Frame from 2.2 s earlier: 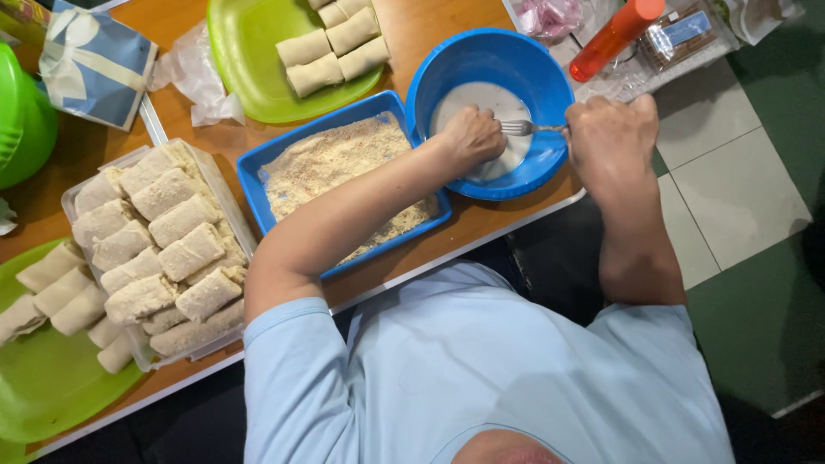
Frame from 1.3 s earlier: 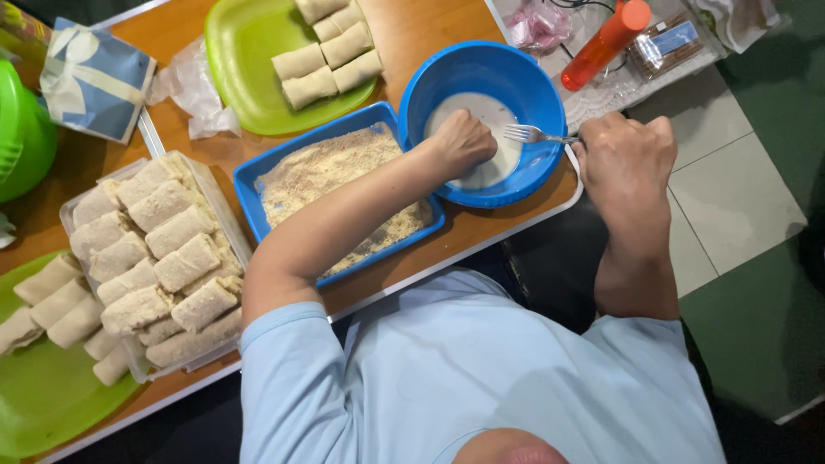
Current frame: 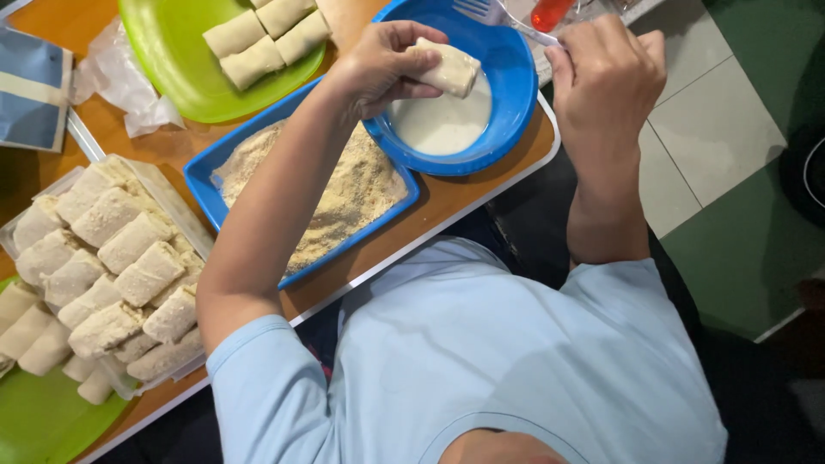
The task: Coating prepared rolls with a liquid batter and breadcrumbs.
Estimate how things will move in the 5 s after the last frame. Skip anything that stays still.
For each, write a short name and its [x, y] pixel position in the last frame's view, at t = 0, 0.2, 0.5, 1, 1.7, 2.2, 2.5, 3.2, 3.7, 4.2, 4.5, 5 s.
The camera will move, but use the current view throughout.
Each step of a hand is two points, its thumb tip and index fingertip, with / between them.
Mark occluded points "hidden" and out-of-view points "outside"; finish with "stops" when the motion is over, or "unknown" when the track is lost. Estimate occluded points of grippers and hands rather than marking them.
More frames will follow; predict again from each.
metal fork: [513, 22] [487, 49] [480, 43] [486, 54] [454, 112] stops
pale wrapped roll: [445, 67] [431, 62] [428, 62] [423, 61] [437, 65] [444, 70] [443, 73] [437, 74] [342, 144] [278, 201] stops
left hand: [439, 55]/[447, 43] [424, 51]/[427, 42] [422, 54]/[425, 38] [420, 54]/[420, 39] [432, 55]/[435, 40] [440, 68]/[443, 52] [437, 73]/[440, 55] [434, 82]/[434, 55] [337, 153]/[331, 129] [277, 225]/[267, 198] [281, 230]/[257, 200] [301, 246]/[248, 204]
right hand: [554, 57]/[563, 50] [536, 73]/[542, 69] [522, 68]/[528, 64] [519, 63]/[530, 63] [459, 62]/[458, 21] [451, 86]/[443, 67] [450, 97]/[441, 73] [452, 95]/[445, 74] [369, 154]/[355, 126] [304, 195]/[285, 189] [317, 217]/[292, 170] [337, 203]/[310, 170]

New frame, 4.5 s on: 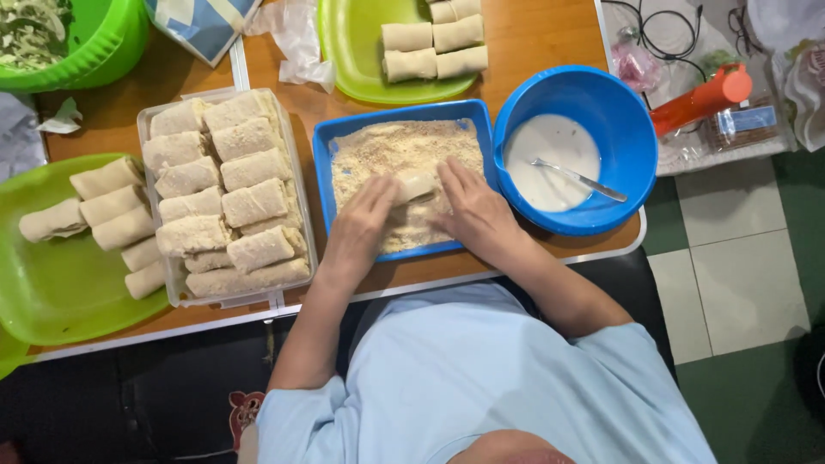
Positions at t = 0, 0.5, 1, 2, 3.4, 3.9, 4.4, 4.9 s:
left hand: [394, 216]/[394, 183] [401, 237]/[378, 181] [371, 206]/[372, 183] [391, 217]/[376, 158] [380, 205]/[387, 176] [397, 241]/[369, 179] [372, 206]/[370, 193] [381, 204]/[389, 167]
right hand: [435, 219]/[438, 171] [447, 213]/[441, 176] [438, 194]/[432, 182] [420, 201]/[406, 166] [427, 213]/[409, 186] [439, 239]/[445, 183] [461, 204]/[454, 196] [425, 219]/[412, 178]

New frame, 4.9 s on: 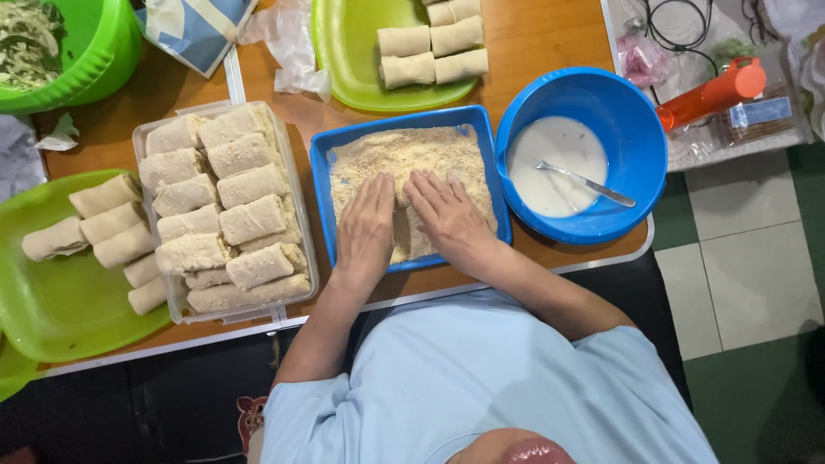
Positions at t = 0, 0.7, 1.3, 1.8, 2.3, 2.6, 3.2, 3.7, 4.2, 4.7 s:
pale wrapped roll: [405, 191] [400, 186] [395, 183] [401, 178] [419, 168] [419, 168] [406, 169] [409, 166] [415, 177] [404, 168]
left hand: [378, 210]/[385, 173] [371, 183]/[357, 146] [380, 181]/[380, 146] [399, 201]/[382, 153] [399, 219]/[372, 163] [395, 234]/[375, 183] [384, 207]/[388, 161] [400, 217]/[401, 173] [397, 235]/[373, 182] [385, 212]/[391, 166]
right hand: [423, 224]/[409, 183] [396, 174]/[403, 139] [392, 187]/[387, 173] [415, 211]/[397, 168] [438, 222]/[438, 184] [430, 237]/[416, 206] [427, 202]/[414, 165] [421, 214]/[420, 163] [452, 223]/[451, 185] [424, 202]/[412, 170]

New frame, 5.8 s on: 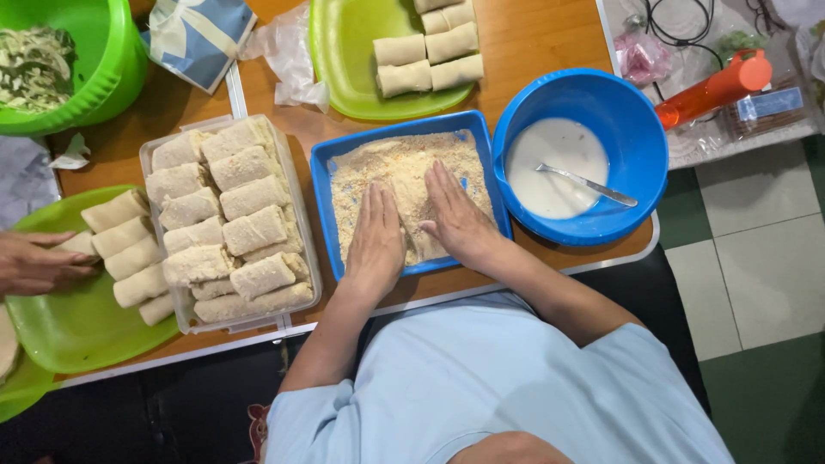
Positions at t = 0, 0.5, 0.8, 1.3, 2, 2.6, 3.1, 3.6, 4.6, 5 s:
left hand: [390, 228]/[383, 188] [369, 230]/[371, 187] [372, 230]/[375, 189] [389, 214]/[392, 170] [400, 239]/[381, 183] [377, 206]/[383, 177] [376, 211]/[390, 180] [379, 205]/[393, 191] [389, 214]/[384, 203] [381, 212]/[384, 216]
right hand: [422, 228]/[430, 171] [427, 245]/[396, 226] [432, 246]/[421, 239] [430, 217]/[413, 184] [447, 225]/[444, 173] [440, 210]/[426, 196] [427, 218]/[426, 214] [442, 213]/[417, 190] [431, 220]/[424, 211] [431, 225]/[426, 219]

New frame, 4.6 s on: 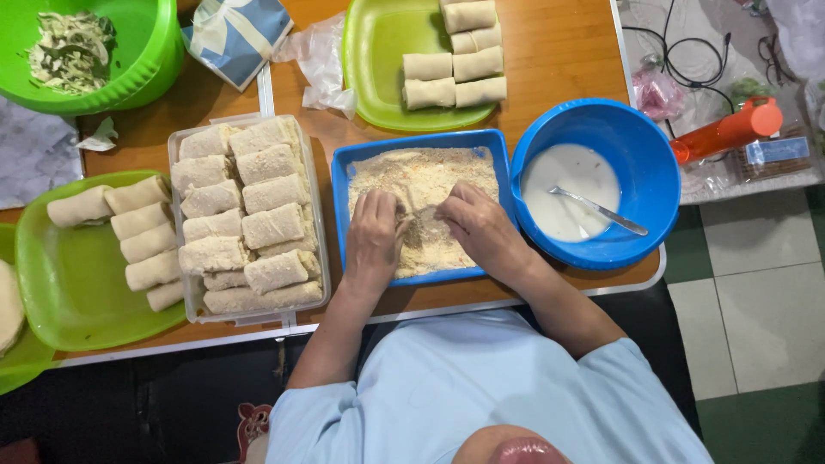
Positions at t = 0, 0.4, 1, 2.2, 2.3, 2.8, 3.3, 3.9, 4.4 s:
left hand: [402, 216]/[398, 205] [395, 214]/[397, 217] [396, 214]/[404, 205] [404, 219]/[406, 200] [404, 220]/[406, 200] [390, 215]/[398, 183] [409, 259]/[386, 199] [400, 221]/[401, 205] [422, 214]/[405, 164]
right hand: [444, 225]/[439, 215] [443, 230]/[439, 224] [445, 230]/[433, 208] [450, 236]/[436, 206] [449, 239]/[436, 208] [453, 215]/[444, 184] [449, 261]/[457, 225] [428, 223]/[420, 216] [430, 216]/[438, 164]

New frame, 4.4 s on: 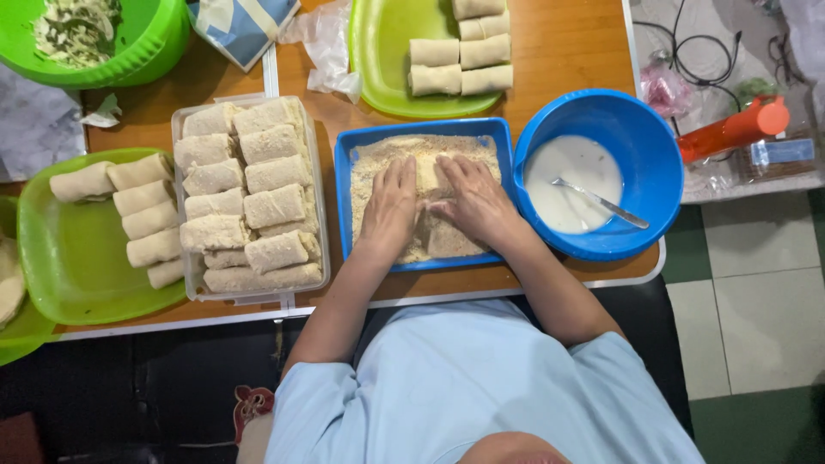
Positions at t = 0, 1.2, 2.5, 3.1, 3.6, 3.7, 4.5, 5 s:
pale wrapped roll: [429, 177] [440, 192] [424, 187] [433, 181] [423, 181] [426, 179] [434, 196] [416, 191]
left hand: [423, 207]/[407, 156] [401, 232]/[404, 175] [413, 223]/[399, 166] [396, 224]/[396, 203] [399, 198]/[402, 172] [401, 196]/[406, 161] [422, 206]/[422, 181] [407, 198]/[400, 173]
right hand: [431, 210]/[441, 158] [439, 248]/[415, 229] [432, 210]/[427, 166] [422, 232]/[415, 212] [431, 196]/[425, 171] [430, 202]/[427, 165] [434, 217]/[435, 185] [436, 241]/[435, 180]

